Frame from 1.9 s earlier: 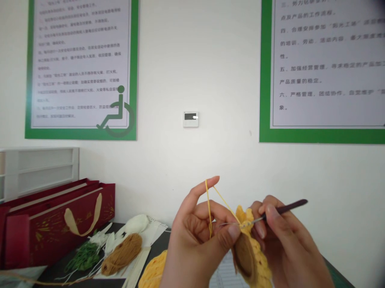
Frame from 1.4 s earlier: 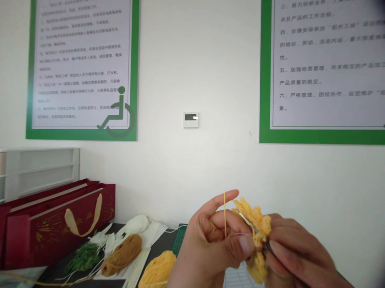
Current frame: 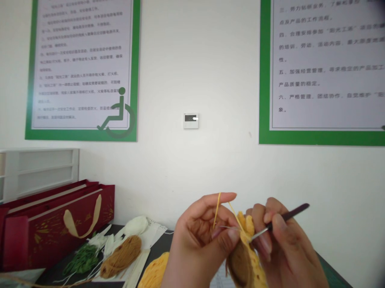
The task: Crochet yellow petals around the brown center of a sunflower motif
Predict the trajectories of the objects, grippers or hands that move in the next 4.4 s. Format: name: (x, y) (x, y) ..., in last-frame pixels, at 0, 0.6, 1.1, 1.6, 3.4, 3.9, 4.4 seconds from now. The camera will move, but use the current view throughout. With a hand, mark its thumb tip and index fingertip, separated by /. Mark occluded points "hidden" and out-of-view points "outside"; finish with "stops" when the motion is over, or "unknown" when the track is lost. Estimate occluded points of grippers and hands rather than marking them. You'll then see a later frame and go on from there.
yellow and brown crocheted sunflower: (245, 258) (258, 263) (272, 267) (256, 263) (240, 227) (239, 252) (261, 258)
dark-handled crochet hook: (277, 222) (291, 247) (294, 227) (306, 224) (256, 250) (275, 223) (272, 221)
left hand: (250, 229)/(235, 196) (250, 230)/(232, 193) (269, 245)/(241, 194) (254, 231)/(236, 199) (249, 227)/(227, 192) (248, 227)/(229, 195) (263, 249)/(248, 204)
right hand: (278, 218)/(272, 236) (255, 228)/(258, 228) (276, 231)/(277, 228) (287, 229)/(282, 228) (246, 250)/(249, 252) (261, 214)/(260, 228) unknown

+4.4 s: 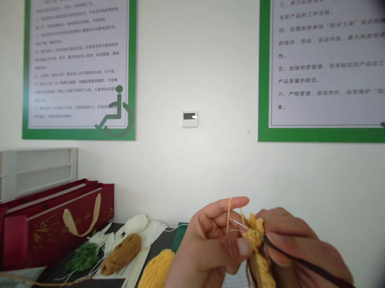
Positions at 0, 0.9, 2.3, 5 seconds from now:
yellow and brown crocheted sunflower: (257, 254) (246, 269) (252, 256) (242, 242)
dark-handled crochet hook: (269, 218) (264, 215) (279, 224) (255, 245)
left hand: (259, 246)/(245, 201) (252, 247)/(246, 232) (246, 221)/(234, 203) (237, 222)/(232, 198)

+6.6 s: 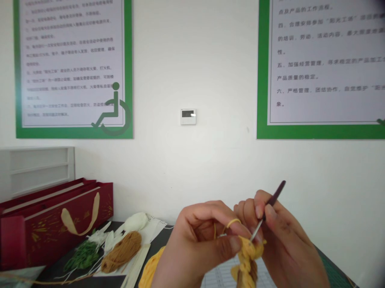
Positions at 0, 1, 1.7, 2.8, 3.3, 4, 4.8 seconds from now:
yellow and brown crocheted sunflower: (247, 262) (241, 256) (247, 262) (247, 262) (244, 259) (250, 258) (247, 250)
dark-handled crochet hook: (267, 210) (283, 210) (312, 246) (267, 253) (256, 234) (258, 235) (280, 223)
left hand: (255, 245)/(249, 241) (252, 230)/(237, 205) (262, 235)/(242, 210) (245, 226)/(237, 203) (257, 222)/(238, 195) (265, 234)/(245, 202) (262, 223)/(242, 198)
right hand: (268, 205)/(260, 225) (276, 214)/(269, 215) (279, 239)/(278, 234) (258, 233)/(247, 240) (253, 228)/(253, 227) (264, 234)/(264, 237) unknown

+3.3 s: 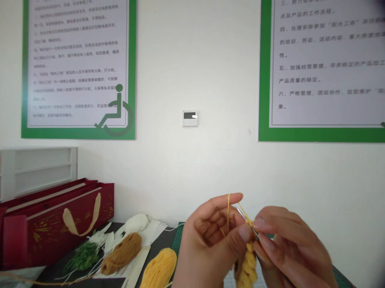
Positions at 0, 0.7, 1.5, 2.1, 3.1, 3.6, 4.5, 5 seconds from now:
yellow and brown crocheted sunflower: (247, 264) (253, 263) (250, 255) (236, 260) (238, 263) (237, 269) (240, 268) (242, 263)
dark-handled crochet hook: (259, 238) (261, 239) (284, 227) (300, 219) (253, 229) (278, 216) (278, 215) (280, 211)
left hand: (260, 226)/(240, 198) (268, 238)/(247, 205) (265, 227)/(245, 201) (250, 228)/(235, 220) (253, 235)/(223, 231) (252, 248)/(225, 242) (252, 249)/(229, 238) (256, 235)/(226, 233)
right hand: (255, 232)/(255, 231) (267, 239)/(267, 241) unknown

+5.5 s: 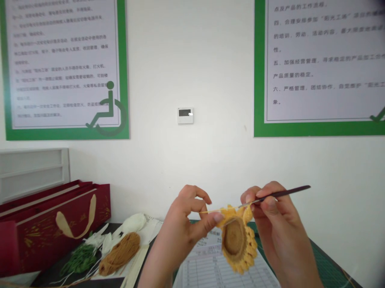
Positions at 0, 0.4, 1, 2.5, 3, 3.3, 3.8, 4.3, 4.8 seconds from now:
yellow and brown crocheted sunflower: (236, 238) (252, 257) (261, 219) (252, 263) (240, 272) (239, 267) stops
dark-handled crochet hook: (276, 195) (284, 206) (337, 219) (257, 220) (282, 208) (276, 213) (280, 203) (286, 201) (311, 214)
left hand: (221, 208)/(208, 233) (249, 220)/(231, 182) (274, 200)/(279, 175) (263, 224)/(225, 182) (263, 245)/(227, 179) (261, 231)/(217, 176) (259, 225)/(220, 182) (264, 232)/(227, 184) (263, 230)/(225, 184)
right hand: (264, 196)/(260, 200) (259, 206)/(256, 207) (278, 196)/(281, 198) (249, 226)/(251, 221) (282, 199)/(274, 217) (256, 212)/(253, 216) (270, 206)/(262, 209) (284, 205)/(272, 211) (289, 221)/(279, 219)

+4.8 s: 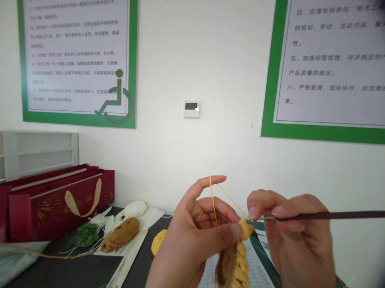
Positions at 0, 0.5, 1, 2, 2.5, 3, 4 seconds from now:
yellow and brown crocheted sunflower: (233, 260) (234, 256) (241, 254) (220, 254) (222, 257) (222, 256) (237, 269)
dark-handled crochet hook: (316, 216) (309, 231) (262, 239) (265, 203) (267, 202) (271, 202) (288, 209)
left hand: (263, 226)/(227, 179) (258, 222)/(223, 178) (254, 215)/(212, 169) (246, 214)/(210, 164) (247, 213)/(212, 164) (242, 213)/(214, 166) (256, 232)/(237, 177)
right hand: (290, 221)/(281, 217) (274, 226)/(271, 220) (246, 228)/(250, 230) (258, 195)/(255, 219) (259, 193)/(256, 215) (265, 197)/(254, 209) (280, 202)/(270, 218)

